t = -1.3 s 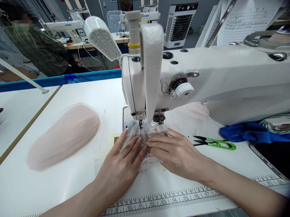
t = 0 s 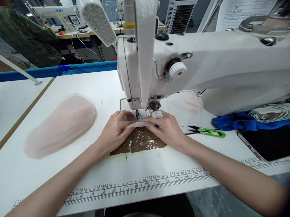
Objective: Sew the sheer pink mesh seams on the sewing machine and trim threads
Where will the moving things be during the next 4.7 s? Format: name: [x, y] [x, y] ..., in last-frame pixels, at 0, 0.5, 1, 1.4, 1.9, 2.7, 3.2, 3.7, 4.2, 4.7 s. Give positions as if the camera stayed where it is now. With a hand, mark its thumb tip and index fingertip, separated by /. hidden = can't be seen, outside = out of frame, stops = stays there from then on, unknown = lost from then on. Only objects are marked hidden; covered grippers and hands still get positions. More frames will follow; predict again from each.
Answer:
sheer pink mesh piece: [139, 124] [140, 130] [141, 128] [139, 123] [140, 125] [139, 122] [139, 121] [139, 130] [140, 132] [143, 133]
left hand: [134, 125]/[141, 123] [134, 138]/[142, 132] [133, 135]/[142, 128] [134, 128]/[141, 120] [137, 136]/[140, 127] [137, 132]/[139, 121] [137, 131]/[140, 120] [134, 129]/[133, 126] [132, 129]/[138, 124] [140, 136]/[142, 124]
right hand: [146, 122]/[142, 123] [148, 131]/[145, 135] [147, 129]/[143, 132] [146, 123]/[142, 123] [145, 130]/[141, 127] [144, 127]/[141, 122] [144, 126]/[141, 122] [149, 125]/[140, 124] [150, 131]/[143, 135] [153, 126]/[144, 122]

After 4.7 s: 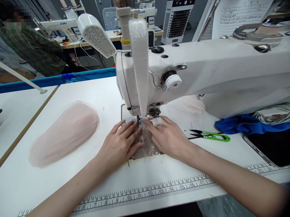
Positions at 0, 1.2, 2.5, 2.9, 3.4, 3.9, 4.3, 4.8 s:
sheer pink mesh piece: [144, 139] [142, 144] [142, 137] [142, 136] [140, 131] [140, 128] [140, 125] [140, 124]
left hand: [141, 142]/[143, 129] [144, 160]/[142, 135] [136, 142]/[141, 132] [136, 146]/[142, 137] [134, 139]/[140, 130] [138, 142]/[140, 132] [140, 139]/[140, 127] [140, 140]/[139, 127]
right hand: [154, 131]/[145, 127] [145, 166]/[143, 142] [150, 141]/[144, 142] [149, 141]/[145, 143] [148, 136]/[144, 137] [149, 135]/[144, 137] [151, 131]/[142, 130] [151, 131]/[141, 129]

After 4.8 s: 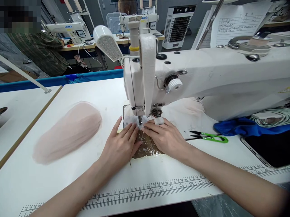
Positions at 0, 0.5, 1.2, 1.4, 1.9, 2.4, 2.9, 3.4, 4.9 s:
sheer pink mesh piece: [141, 124] [141, 123] [137, 152] [138, 153] [134, 148] [135, 148] [137, 148] stops
left hand: [141, 139]/[141, 127] [142, 135]/[139, 122] [138, 147]/[151, 138] [136, 143]/[135, 138] [134, 138]/[125, 139] [133, 139]/[134, 141] [143, 137]/[138, 146] [139, 139]/[137, 137] [140, 141]/[141, 141]
right hand: [152, 131]/[143, 129] [153, 127]/[144, 125] [159, 125]/[151, 124] [151, 128]/[149, 128] [145, 142]/[146, 146] [147, 140]/[148, 134] [144, 139]/[145, 139] [146, 138]/[147, 138] [148, 140]/[145, 141]

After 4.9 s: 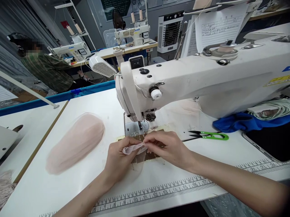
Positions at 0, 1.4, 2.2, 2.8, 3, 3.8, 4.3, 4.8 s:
sheer pink mesh piece: [137, 151] [144, 146] stops
left hand: [140, 145]/[140, 145] [139, 144]/[145, 137] [140, 139]/[144, 131] [142, 141]/[144, 133] [143, 144]/[143, 133] [143, 142]/[143, 133] stops
right hand: [146, 144]/[144, 145] [149, 135]/[144, 134] [147, 136]/[147, 134] stops

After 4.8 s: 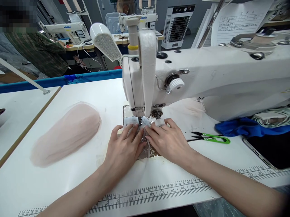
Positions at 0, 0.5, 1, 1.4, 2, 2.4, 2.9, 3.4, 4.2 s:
sheer pink mesh piece: [145, 144] [145, 143] [141, 141] [142, 129] [142, 135] [144, 138] [144, 135] [142, 130] [142, 131]
left hand: [144, 138]/[144, 128] [142, 137]/[143, 127] [137, 160]/[139, 153] [133, 129]/[137, 133] [142, 138]/[137, 143] [140, 147]/[146, 138] [140, 144]/[146, 135] [138, 135]/[144, 127] [137, 140]/[143, 133]
right hand: [148, 133]/[148, 129] [147, 133]/[147, 128] [151, 138]/[147, 141] [152, 126]/[148, 128] [151, 131]/[149, 134] [153, 138]/[150, 142] [152, 136]/[150, 140] [152, 128]/[146, 130] [148, 136]/[144, 131]

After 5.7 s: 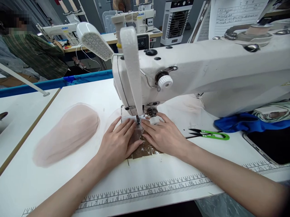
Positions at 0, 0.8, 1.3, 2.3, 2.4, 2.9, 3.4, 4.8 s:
left hand: [141, 139]/[137, 122] [122, 130]/[135, 125] [126, 133]/[140, 129] [129, 137]/[140, 129] [129, 137]/[141, 129] [128, 137]/[141, 127] [129, 138]/[139, 129] [132, 137]/[138, 126]
right hand: [144, 132]/[142, 126] [142, 141]/[142, 138] [145, 134]/[145, 129] [144, 132]/[143, 123] [144, 132]/[143, 123] [145, 139]/[141, 131] [148, 134]/[143, 136] [143, 136]/[141, 131]

